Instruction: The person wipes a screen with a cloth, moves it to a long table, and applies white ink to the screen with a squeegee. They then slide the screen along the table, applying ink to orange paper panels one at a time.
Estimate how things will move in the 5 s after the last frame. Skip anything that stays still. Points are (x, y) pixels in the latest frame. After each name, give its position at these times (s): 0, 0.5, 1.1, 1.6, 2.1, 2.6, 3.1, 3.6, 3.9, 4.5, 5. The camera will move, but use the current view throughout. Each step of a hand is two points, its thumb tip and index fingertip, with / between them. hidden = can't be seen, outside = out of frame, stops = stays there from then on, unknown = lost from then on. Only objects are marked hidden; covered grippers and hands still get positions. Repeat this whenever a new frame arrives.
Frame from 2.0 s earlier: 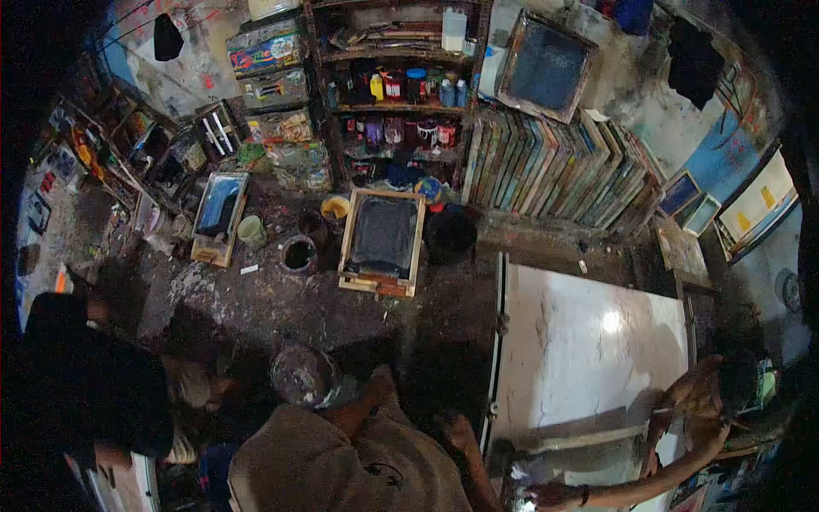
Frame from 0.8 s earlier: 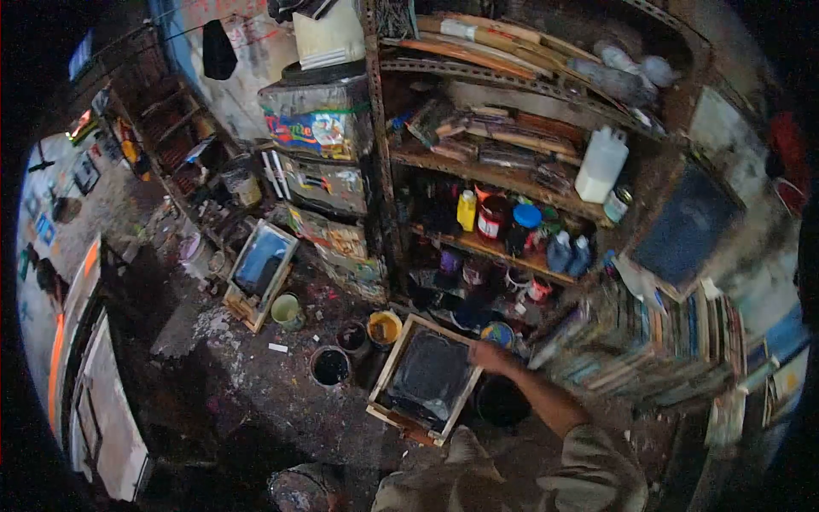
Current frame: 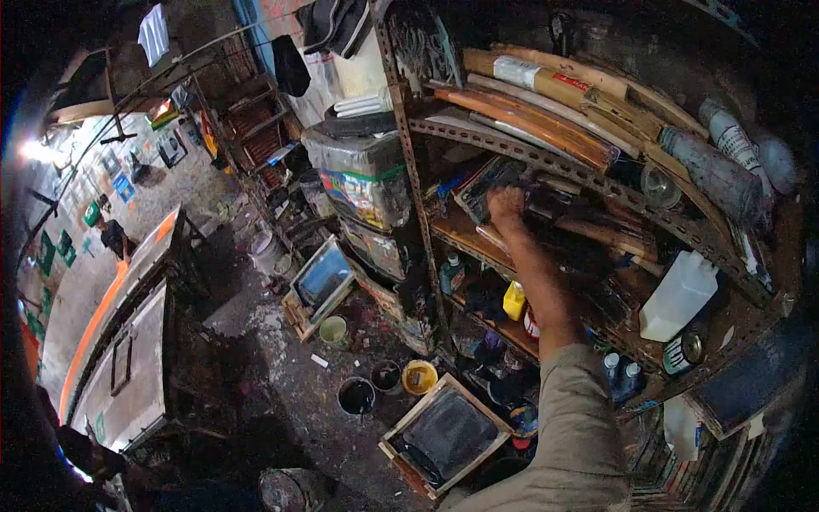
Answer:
small wooden squeegee: (493, 191) (445, 228) (224, 506) outside hidden hidden hidden hidden hidden hidden hidden
left hand: (377, 488)/(378, 492) outside outside/(206, 510) outside unknown
right hand: (493, 201)/(495, 200) (451, 244)/(456, 226) outside/(222, 497) outside unknown

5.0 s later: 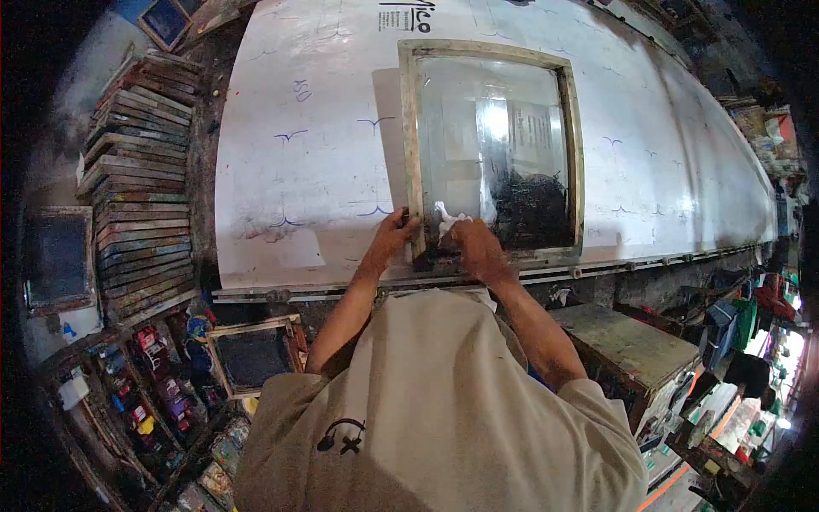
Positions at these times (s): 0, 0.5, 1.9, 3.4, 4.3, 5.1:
small wooden squeegee: (458, 238) (467, 226) (467, 222) (456, 218) (468, 223) (476, 228)
right hand: (465, 236)/(458, 235) (468, 234)/(462, 230) (468, 239)/(463, 223) (464, 220)/(464, 211) (464, 229)/(463, 223) (471, 231)/(476, 225)

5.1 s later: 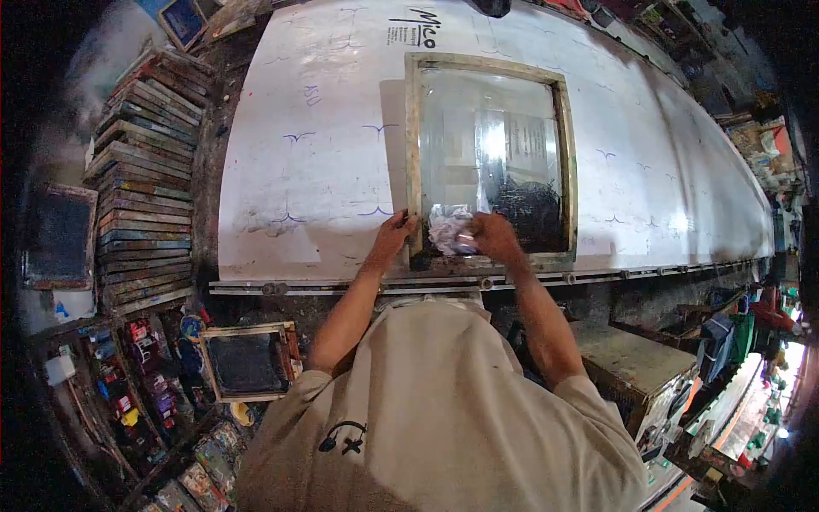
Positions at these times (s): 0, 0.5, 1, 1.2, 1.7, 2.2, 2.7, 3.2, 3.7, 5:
small wooden squeegee: (472, 229) (445, 227) (460, 221) (465, 219) (459, 224) (465, 227) (471, 237) (483, 232) (438, 242) (444, 231)
right hand: (467, 232)/(472, 227) (442, 237)/(452, 222) (459, 236)/(458, 225) (463, 234)/(462, 223) (466, 235)/(460, 224) (473, 239)/(463, 224) (479, 244)/(466, 229) (488, 239)/(477, 225) (449, 249)/(432, 235) (452, 241)/(447, 238)

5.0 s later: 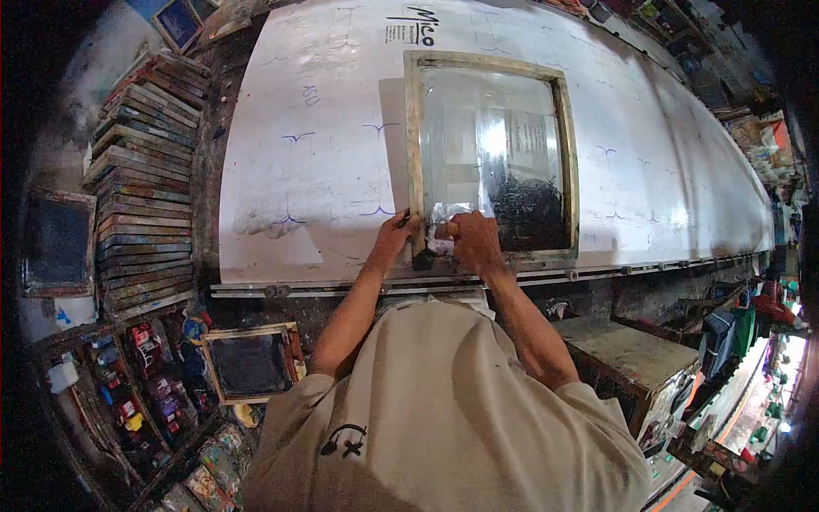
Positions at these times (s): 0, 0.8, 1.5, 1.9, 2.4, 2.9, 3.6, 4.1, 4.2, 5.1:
small wooden squeegee: (447, 230) (471, 227) (462, 227) (479, 222) (470, 246) (478, 228) (463, 228) (494, 233) (456, 236) (461, 229)
right hand: (454, 240)/(450, 237) (468, 229)/(467, 225) (458, 230)/(464, 222) (467, 228)/(470, 223) (479, 251)/(466, 240) (486, 243)/(473, 226) (466, 236)/(458, 223) (485, 241)/(479, 225) (464, 241)/(463, 232) (466, 233)/(466, 224)

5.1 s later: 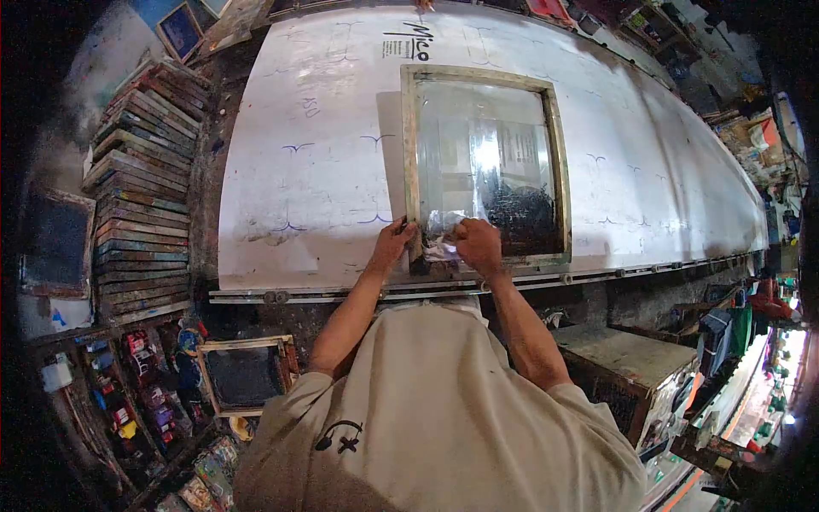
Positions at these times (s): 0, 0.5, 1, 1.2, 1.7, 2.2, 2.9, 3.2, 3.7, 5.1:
small wooden squeegee: (457, 234) (449, 234) (440, 240) (450, 235) (474, 239) (451, 234) (470, 242) (474, 244) (479, 240) (488, 225)
right hand: (462, 239)/(462, 230) (449, 239)/(452, 233) (445, 244)/(448, 241) (451, 237)/(455, 235) (463, 242)/(474, 237) (452, 237)/(453, 230) (477, 250)/(465, 235) (478, 253)/(468, 236) (480, 249)/(468, 232) (473, 232)/(479, 227)

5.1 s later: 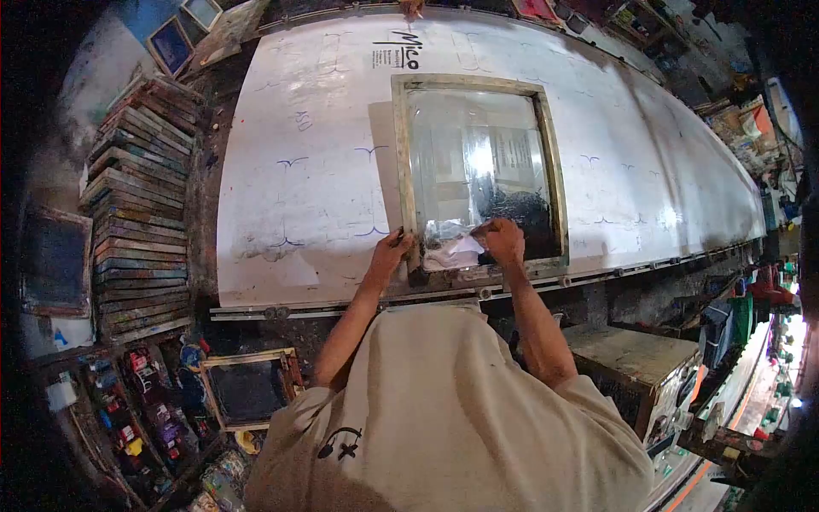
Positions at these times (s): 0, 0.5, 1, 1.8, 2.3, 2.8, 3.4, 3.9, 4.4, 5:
small wooden squeegee: (485, 233) (461, 235) (459, 242) (458, 270) (453, 273) (513, 287) (573, 274) (564, 245) (566, 215) (600, 252)
large wooden-framed printing screen: (480, 175) (480, 175) (480, 175) (480, 175) (483, 176) (470, 107) (402, 192) (401, 284) (502, 327) (624, 385)
left hand: (412, 236)/(411, 231) (411, 237)/(414, 232) (410, 235)/(411, 231) (411, 235)/(413, 232) (414, 196)/(400, 201) (437, 220)/(412, 216) (473, 457)/(415, 408) (567, 441)/(519, 427) (629, 391)/(612, 397) (675, 336)/(645, 343)
right hand: (470, 240)/(476, 235) (456, 242)/(457, 238) (455, 243)/(462, 237) (462, 288)/(455, 264) (556, 211)/(561, 220) (568, 145)/(556, 154) (468, 94)/(458, 112) (385, 113)/(371, 126) (341, 153)/(328, 169) (486, 367)/(454, 363)

